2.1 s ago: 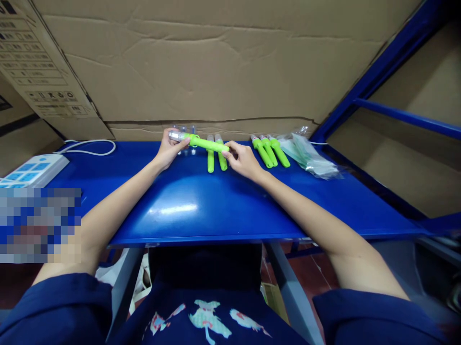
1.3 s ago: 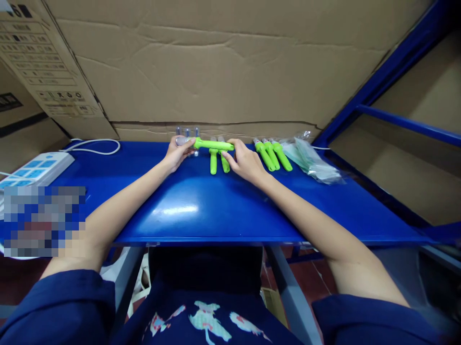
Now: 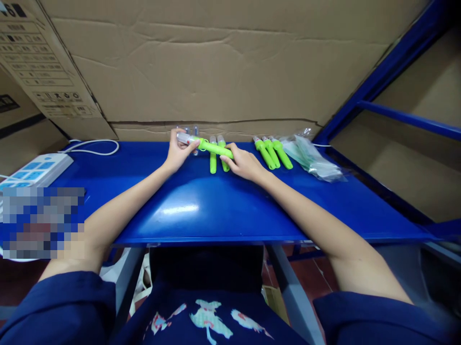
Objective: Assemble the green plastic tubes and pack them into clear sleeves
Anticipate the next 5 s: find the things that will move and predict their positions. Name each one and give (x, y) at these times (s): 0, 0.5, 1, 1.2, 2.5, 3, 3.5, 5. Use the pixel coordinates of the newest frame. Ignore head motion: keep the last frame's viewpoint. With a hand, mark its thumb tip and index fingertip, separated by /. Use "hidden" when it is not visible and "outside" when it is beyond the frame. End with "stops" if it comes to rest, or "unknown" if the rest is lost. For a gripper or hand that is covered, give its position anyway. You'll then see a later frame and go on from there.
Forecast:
green tube with clear cap: (206, 146) (210, 148) (212, 147) (211, 146) (236, 137) (234, 151) (230, 148) (220, 149)
green tube with clear cap: (212, 157) (212, 157) (212, 157) (212, 157) (212, 157) (212, 157) (213, 152) (200, 153)
green tube with clear cap: (223, 158) (223, 158) (223, 158) (223, 158) (223, 158) (223, 158) (221, 148) (210, 150)
left hand: (199, 142)/(184, 134) (201, 138)/(188, 140) (195, 135)/(191, 137) (193, 134)/(188, 133) (183, 147)/(184, 140) (182, 149)/(186, 144) (187, 137)/(188, 127) (179, 136)/(174, 121)
right hand: (220, 156)/(223, 153) (220, 157)/(225, 148) (223, 154)/(232, 157) (223, 151)/(232, 162) (243, 145)/(246, 146) (235, 156)/(239, 150) (213, 164)/(215, 152) (198, 166)/(199, 154)

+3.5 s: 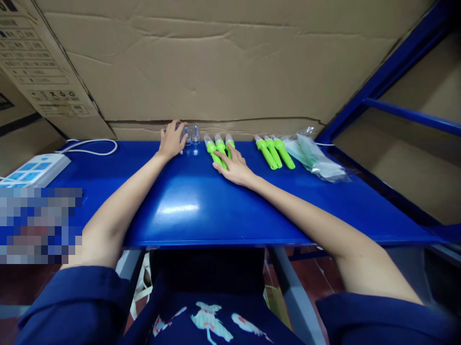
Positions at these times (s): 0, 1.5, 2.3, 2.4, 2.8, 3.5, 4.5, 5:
green tube with clear cap: (231, 149) (221, 149) (221, 153) (220, 160) stops
green tube with clear cap: (213, 152) (201, 153) (203, 158) stops
green tube with clear cap: (222, 149) (211, 151) (212, 154) (212, 158) stops
green plastic tube: (265, 152) (265, 152) (265, 152) (265, 152) (264, 152) (260, 151) (236, 151) (219, 148)
clear plastic cap: (177, 132) hidden hidden hidden hidden (157, 144) (150, 137) (172, 136)
left hand: (187, 137)/(188, 126) (179, 136)/(173, 120) (152, 145)/(153, 140) (152, 146)/(155, 140) (154, 132)/(153, 128) (164, 132)/(165, 139) (148, 129)/(141, 123) (170, 125)/(169, 125)
right hand: (214, 164)/(215, 152) (198, 167)/(199, 154) (209, 164)/(212, 154) (213, 160)/(215, 152) (250, 144)/(254, 144) (254, 153)/(264, 141) (235, 159)/(240, 150) (225, 159)/(225, 147)

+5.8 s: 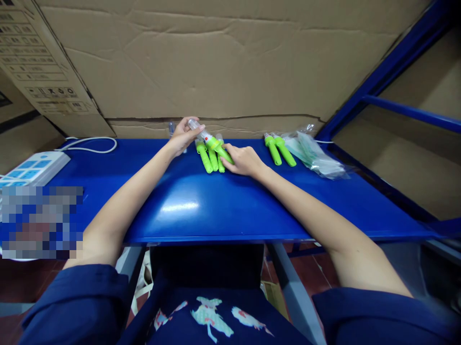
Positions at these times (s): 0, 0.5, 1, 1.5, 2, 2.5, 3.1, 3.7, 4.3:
green plastic tube: (217, 147) (219, 146) (222, 143) (223, 143) (223, 145) (214, 133) (215, 133) (215, 135) (212, 136)
clear plastic cap: (194, 126) (204, 129) (205, 127) (204, 127) (204, 130) (187, 122) (186, 122) (186, 123) (189, 118)
left hand: (204, 128)/(198, 121) (214, 133)/(209, 123) (215, 145)/(212, 118) (220, 137)/(210, 123) (225, 143)/(219, 142) (206, 122)/(204, 126) stops
right hand: (222, 158)/(222, 147) (223, 156)/(223, 147) (227, 151)/(225, 142) (226, 150)/(225, 143) (225, 151)/(222, 140) (230, 144)/(226, 136) unknown

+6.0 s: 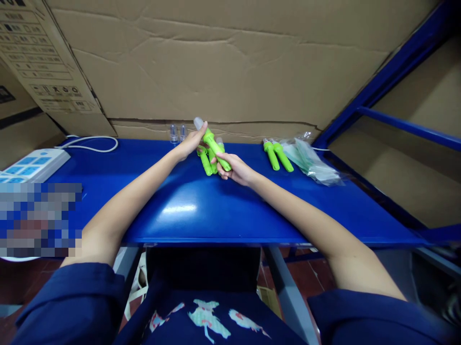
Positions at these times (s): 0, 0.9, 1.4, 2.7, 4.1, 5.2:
green tube with clear cap: (221, 158) (221, 158) (221, 158) (213, 154) stops
green tube with clear cap: (204, 158) (204, 158) (204, 158) (196, 153) stops
green tube with clear cap: (212, 158) (212, 158) (212, 158) (204, 153) stops
green plastic tube: (215, 148) (218, 153) (234, 147) (223, 155) stops
green plastic tube: (271, 153) (271, 153) (271, 153) (271, 153) (269, 151) (258, 153)
clear plastic cap: (200, 125) (210, 130) (234, 129) (221, 140) stops
left hand: (208, 120)/(211, 138) (213, 125)/(211, 146) (207, 144)/(208, 144) (218, 167)/(220, 153) (176, 142)/(176, 123) (173, 144)/(174, 127)
right hand: (213, 150)/(213, 161) (209, 160)/(215, 165) (224, 143)/(228, 153) (219, 156)/(222, 159) (264, 150)/(273, 143) (252, 151)/(259, 142)

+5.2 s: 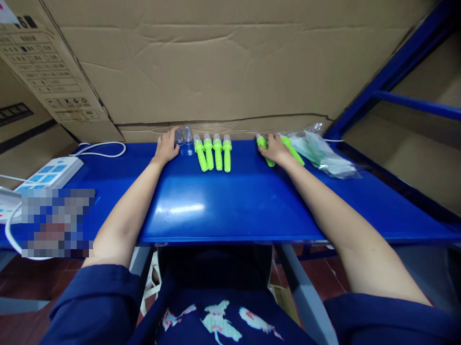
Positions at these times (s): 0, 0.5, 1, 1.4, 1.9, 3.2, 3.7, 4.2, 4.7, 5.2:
green plastic tube: (264, 149) (256, 147) (253, 149) (243, 151) (241, 153) (224, 157) (224, 166) (225, 165) (221, 163) (218, 157)
clear plastic cap: (179, 136) (179, 137) (181, 141) (183, 143) (177, 137) (199, 152) (208, 165) (208, 165) (203, 165) (196, 159)
left hand: (178, 145)/(179, 128) (181, 142)/(180, 131) (185, 150)/(185, 138) (186, 151)/(186, 137) (185, 143)/(179, 129) (210, 147)/(208, 149) (216, 172)/(213, 160) (214, 171)/(213, 160) (215, 169)/(214, 155) (207, 166)/(205, 148)
right hand: (259, 148)/(265, 138) (253, 152)/(253, 138) (249, 152)/(249, 140) (242, 153)/(238, 142) (238, 154)/(232, 145) (222, 161)/(213, 150) (221, 168)/(218, 159) (224, 167)/(221, 163) (220, 166)/(218, 157) (235, 155)/(233, 159)

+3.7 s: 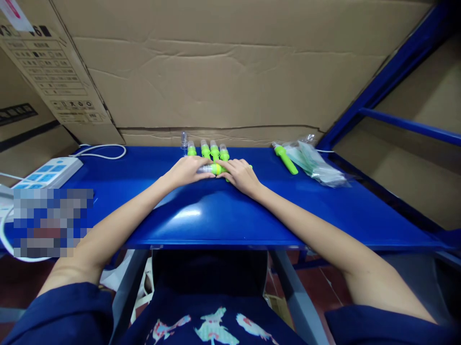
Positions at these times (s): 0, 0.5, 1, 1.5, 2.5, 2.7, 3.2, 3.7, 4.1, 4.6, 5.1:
green plastic tube: (222, 171) (223, 169) (219, 168) (216, 162) (219, 164) (219, 163) (219, 166) (217, 163) (215, 166) stops
clear plastic cap: (206, 170) (206, 170) (202, 169) (195, 163) (197, 166) hidden hidden hidden hidden hidden hidden
left hand: (213, 176)/(211, 165) (212, 175)/(211, 165) (212, 174)/(212, 160) (205, 170)/(204, 153) (209, 168)/(199, 162) (202, 157)/(196, 166) (211, 173)/(202, 165) (206, 168)/(196, 169) (207, 172)/(198, 166) (209, 171)/(198, 166) (208, 173)/(198, 160)
right hand: (219, 173)/(216, 165) (221, 172)/(219, 168) (218, 171)/(216, 163) (232, 161)/(231, 165) (230, 165)/(232, 167) (229, 169)/(227, 161) (232, 159)/(237, 169) (231, 165)/(226, 158) (230, 169)/(226, 164) (226, 170)/(225, 164) (225, 173)/(224, 167)

